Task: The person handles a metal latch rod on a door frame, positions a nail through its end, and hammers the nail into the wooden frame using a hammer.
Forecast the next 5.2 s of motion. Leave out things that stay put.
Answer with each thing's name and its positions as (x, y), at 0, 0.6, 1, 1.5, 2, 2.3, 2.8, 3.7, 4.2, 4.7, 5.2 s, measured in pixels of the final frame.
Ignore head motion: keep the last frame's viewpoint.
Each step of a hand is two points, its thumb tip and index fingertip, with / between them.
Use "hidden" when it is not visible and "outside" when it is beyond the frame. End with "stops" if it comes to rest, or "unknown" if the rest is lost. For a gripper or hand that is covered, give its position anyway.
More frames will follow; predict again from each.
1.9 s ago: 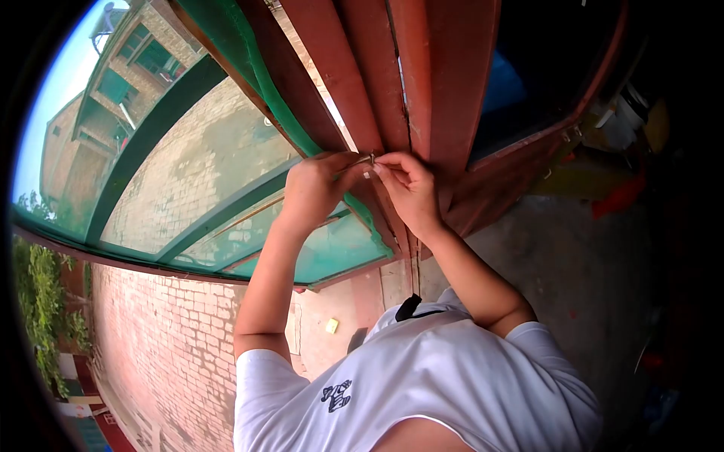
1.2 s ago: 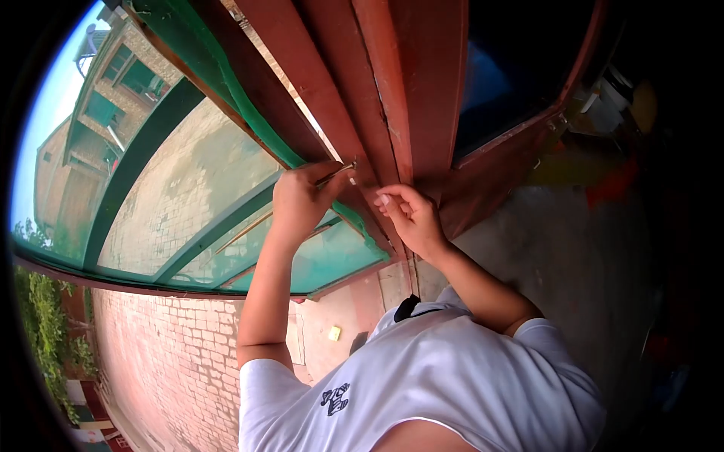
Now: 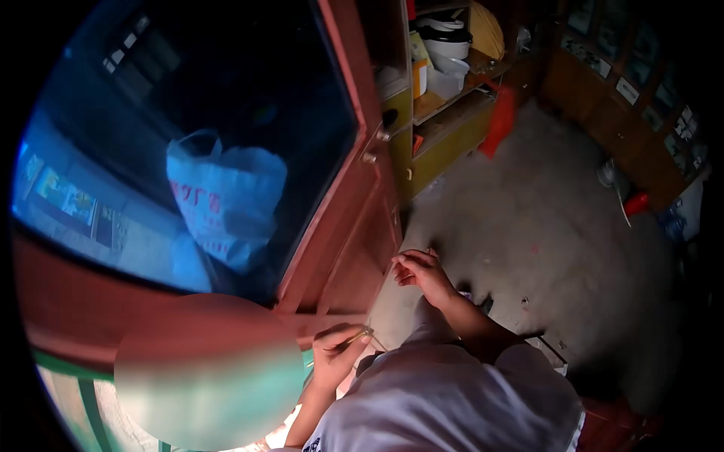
long brass spring rod: (337, 348) (375, 283) (396, 244) (416, 204) (326, 358) (294, 403) (216, 447) (183, 413) (185, 411) (183, 405) (179, 406)
claw hammer with orange grip: hidden (478, 76) (483, 69) (529, 118) (440, 247) (363, 288) (327, 359) (306, 389) (316, 385) (307, 387) (303, 390)
small steel nail: (370, 331) hidden hidden hidden (365, 316) (329, 351) (207, 392) (192, 376) stops
left hand: (366, 337)/(365, 329) (440, 129)/(441, 129) (445, 125)/(447, 124) (445, 198)/(444, 197) (362, 328)/(362, 319) (328, 365)/(324, 357) (211, 401)/(211, 394) (192, 386)/(190, 376) (195, 381)/(194, 372) stops
right hand: (402, 258)/(394, 262) (482, 84)/(487, 84) (487, 86)/(494, 89) (511, 134)/(514, 134) (389, 303)/(401, 296) (338, 347)/(346, 337) (315, 397)/(325, 394) (300, 415)/(305, 411) (313, 408)/(315, 403) stops

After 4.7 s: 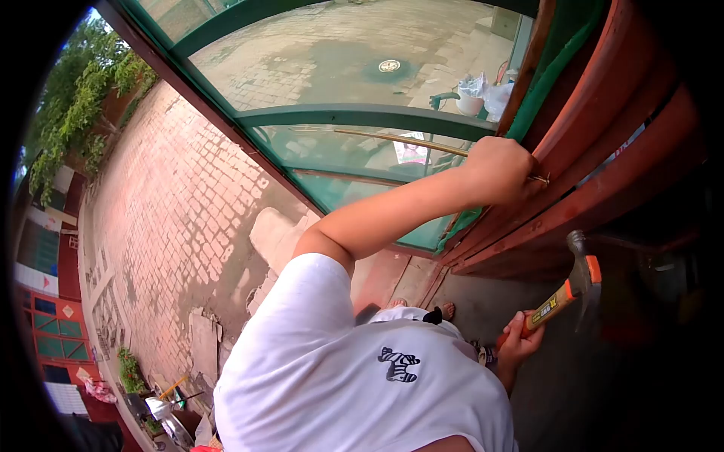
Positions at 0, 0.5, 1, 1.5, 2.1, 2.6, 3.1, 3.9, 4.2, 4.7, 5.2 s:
long brass spring rod: (447, 149) (436, 141) (443, 143) (450, 145) (459, 152) (461, 154) (448, 152) (448, 150) (451, 151) (453, 148) (455, 145)
claw hammer with orange grip: (554, 303) (552, 301) (537, 277) (531, 274) (535, 266) (559, 238) (579, 217) (569, 236) stops
left hand: (539, 187)/(535, 178) (535, 187)/(530, 177) (533, 185)/(531, 176) (535, 185)/(532, 176) (539, 183)/(539, 170) (540, 183)/(538, 170) (535, 181)/(522, 173) (527, 184)/(530, 174) stops
right hand: (519, 314)/(525, 312) (519, 311)/(525, 311) (511, 303)/(517, 301) (510, 297)/(518, 297) (516, 289)/(525, 289) (533, 218)/(539, 216) (541, 188)/(545, 184) stops

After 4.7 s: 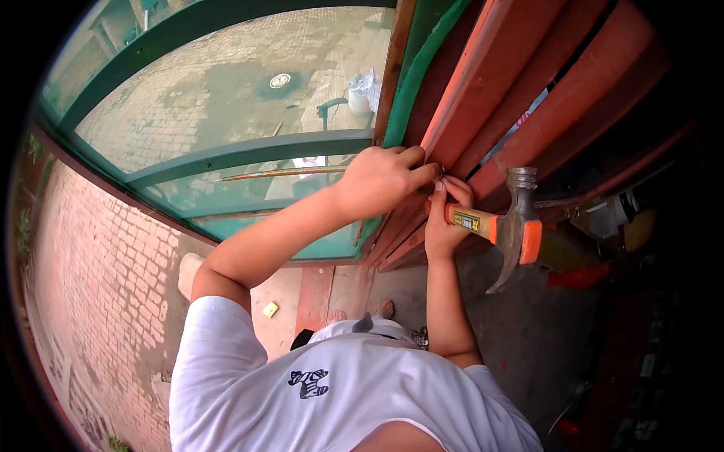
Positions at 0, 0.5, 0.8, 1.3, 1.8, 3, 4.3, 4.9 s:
long brass spring rod: (330, 169) (333, 165) (333, 167) (333, 168) (335, 181) (396, 228) (405, 228) (408, 225)
claw hammer with orange grip: (481, 224) (484, 218) (483, 217) (480, 222) (476, 235) (488, 201) (468, 245) (477, 250)
left hand: (422, 187)/(427, 173) (418, 187)/(436, 170) (418, 182)/(429, 164) (417, 181)/(429, 168) (425, 179)/(430, 163) (435, 173)/(439, 176) (437, 167)/(440, 173) (437, 166)/(441, 173)
right hand: (437, 186)/(443, 183) (438, 186)/(444, 181) (437, 184)/(444, 181) (437, 185)/(443, 184) (434, 195)/(440, 196) (443, 201)/(443, 207) (473, 252)/(493, 239) (480, 257)/(502, 243)

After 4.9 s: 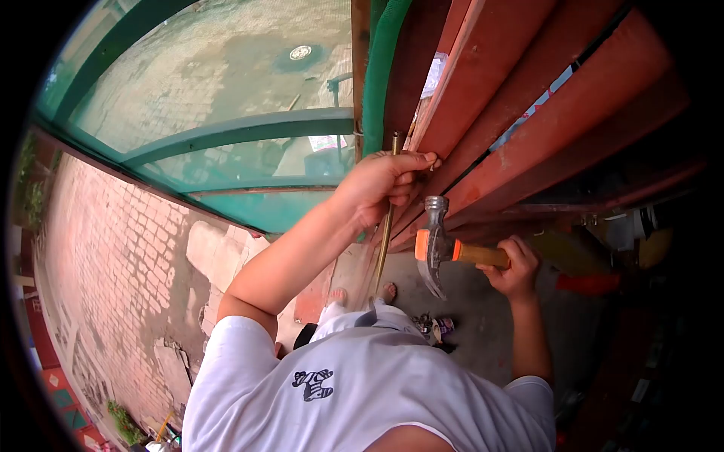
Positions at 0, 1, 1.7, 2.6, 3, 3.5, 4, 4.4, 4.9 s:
long brass spring rod: (389, 220) (392, 219) (394, 217) (394, 215) (390, 216) (318, 238) (283, 263) (306, 288) (294, 292)
claw hammer with orange grip: (472, 254) (469, 255) (478, 239) (474, 229) (472, 261) (428, 266) (435, 266) (422, 252) (411, 231)
left hand: (430, 155)/(435, 163) (431, 154)/(434, 162) (432, 155)/(434, 161) (430, 151)/(432, 160) (428, 152)/(433, 163) (346, 198)/(351, 210) (306, 226)/(310, 237) (323, 263)/(327, 270) (311, 283)/(313, 290)
right hand: (474, 264)/(502, 251) (478, 259)/(509, 243) (483, 250)/(511, 233) (477, 248)/(503, 235) (471, 266)/(487, 248) (416, 270)/(430, 262) (417, 268)/(426, 270) (402, 254)/(406, 246) (390, 241)/(392, 230)

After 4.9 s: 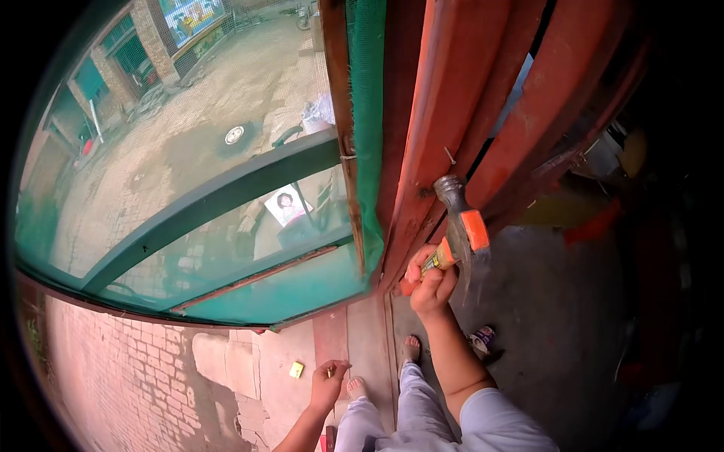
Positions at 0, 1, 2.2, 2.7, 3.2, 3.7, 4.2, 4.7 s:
long brass spring rod: (330, 377) (320, 367) (328, 368) (331, 364) (332, 370) (358, 360) (420, 358) (328, 276)
claw hammer with orange grip: (446, 253) (456, 277) (486, 287) (477, 247) (494, 275) (508, 286) (557, 271) (565, 244)
left hand: (345, 361)/(350, 367) (334, 356)/(338, 362) (343, 358)/(346, 362) (345, 354)/(348, 359) (346, 362)/(347, 367) (377, 352)/(367, 346) (476, 327)/(460, 304) (411, 202)/(414, 188)
right hand: (431, 275)/(420, 263) (445, 298)/(435, 273) (479, 312)/(451, 295) (488, 275)/(462, 287) (480, 274)/(457, 285) (464, 300)/(466, 301) (517, 285)/(511, 275) (540, 248)/(530, 253)

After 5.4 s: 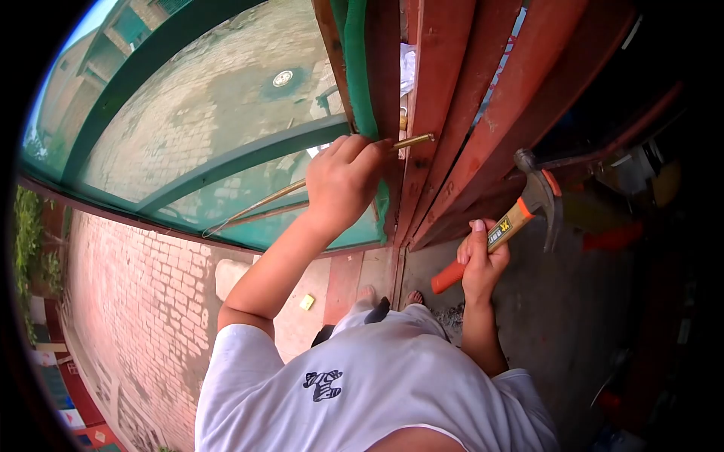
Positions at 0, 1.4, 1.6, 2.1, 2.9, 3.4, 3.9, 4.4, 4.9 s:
long brass spring rod: (317, 179) (317, 171) (314, 175) (308, 173) (318, 157) (309, 156) (309, 156) (313, 154) (318, 152)
claw hammer with orange grip: (506, 227) (478, 186) (459, 166) (469, 166) (440, 212) (447, 227) (447, 229) (435, 222) (425, 205)
left hand: (379, 157)/(386, 146) (381, 150)/(390, 141) (379, 150)/(388, 142) (369, 157)/(382, 140) stops
right hand: (478, 223)/(470, 226) (445, 174)/(447, 167) (433, 151)/(437, 144) (435, 156)/(440, 151) (429, 224)/(427, 223) (438, 230)/(428, 231) (433, 233)/(428, 235) (413, 227)/(414, 227) (412, 212)/(411, 218)

